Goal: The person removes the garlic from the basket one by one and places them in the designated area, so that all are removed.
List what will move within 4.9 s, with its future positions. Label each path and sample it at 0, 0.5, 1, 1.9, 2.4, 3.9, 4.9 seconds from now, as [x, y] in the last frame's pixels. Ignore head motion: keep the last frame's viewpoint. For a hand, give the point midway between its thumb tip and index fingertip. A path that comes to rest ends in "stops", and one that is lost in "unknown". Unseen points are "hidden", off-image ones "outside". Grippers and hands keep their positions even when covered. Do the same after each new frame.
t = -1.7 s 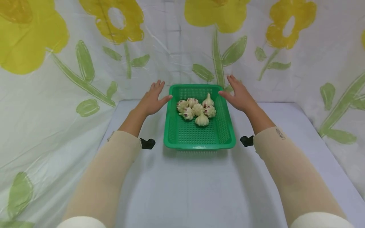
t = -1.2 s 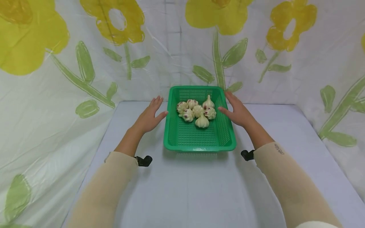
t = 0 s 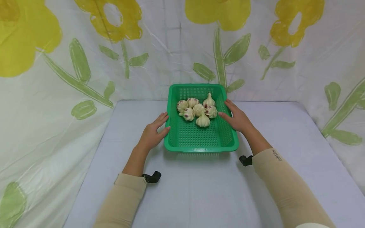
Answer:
right hand: [220, 106] [220, 107] [221, 98] [196, 94] [185, 98] [184, 111] [184, 114]

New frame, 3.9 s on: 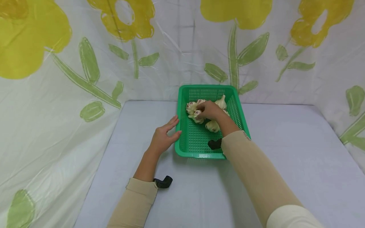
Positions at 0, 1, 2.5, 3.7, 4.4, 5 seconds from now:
white garlic bulb with purple marks: [197, 117] [197, 117] [197, 116] [197, 109] [201, 103] [207, 101]
right hand: [194, 113] [194, 116] [193, 116] [194, 107] [197, 102] [204, 100]

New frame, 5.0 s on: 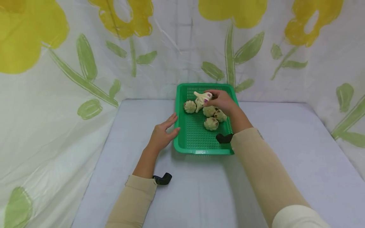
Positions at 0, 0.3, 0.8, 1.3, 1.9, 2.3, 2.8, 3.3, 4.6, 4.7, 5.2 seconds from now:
white garlic bulb with purple marks: [205, 98] [211, 95] [226, 91] [245, 90] [256, 97] [257, 105] [260, 113] stops
right hand: [202, 98] [207, 95] [222, 91] [239, 90] [251, 97] [253, 104] [257, 112] stops

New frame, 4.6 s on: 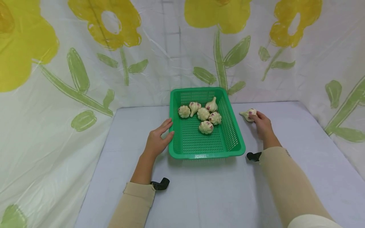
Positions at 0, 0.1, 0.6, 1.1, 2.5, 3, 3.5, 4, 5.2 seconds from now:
right hand: [251, 112] [251, 112] [251, 112] [251, 112] [250, 83] [226, 88] [212, 94] [205, 99] [200, 107]

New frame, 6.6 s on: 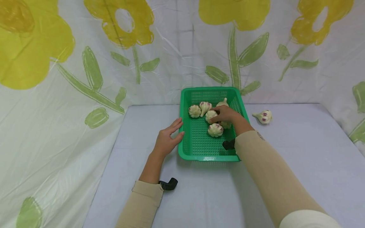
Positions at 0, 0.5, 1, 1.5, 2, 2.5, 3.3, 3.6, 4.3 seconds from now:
cream-white garlic bulb: [212, 117] [212, 118] [210, 115] [210, 112] [210, 107] [209, 104] [209, 101] [209, 98] [233, 78]
right hand: [208, 115] [208, 117] [207, 113] [206, 111] [205, 106] [205, 102] [204, 99] [204, 96] [229, 76]

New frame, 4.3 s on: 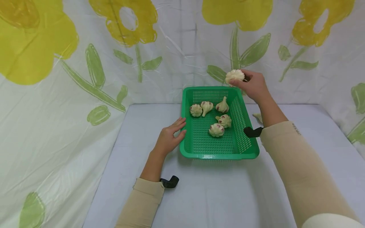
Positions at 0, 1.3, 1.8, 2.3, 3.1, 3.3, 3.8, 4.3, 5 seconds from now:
cream-white garlic bulb: [235, 77] [284, 105] [281, 111] [279, 116] stops
right hand: [231, 76] [282, 101] unknown

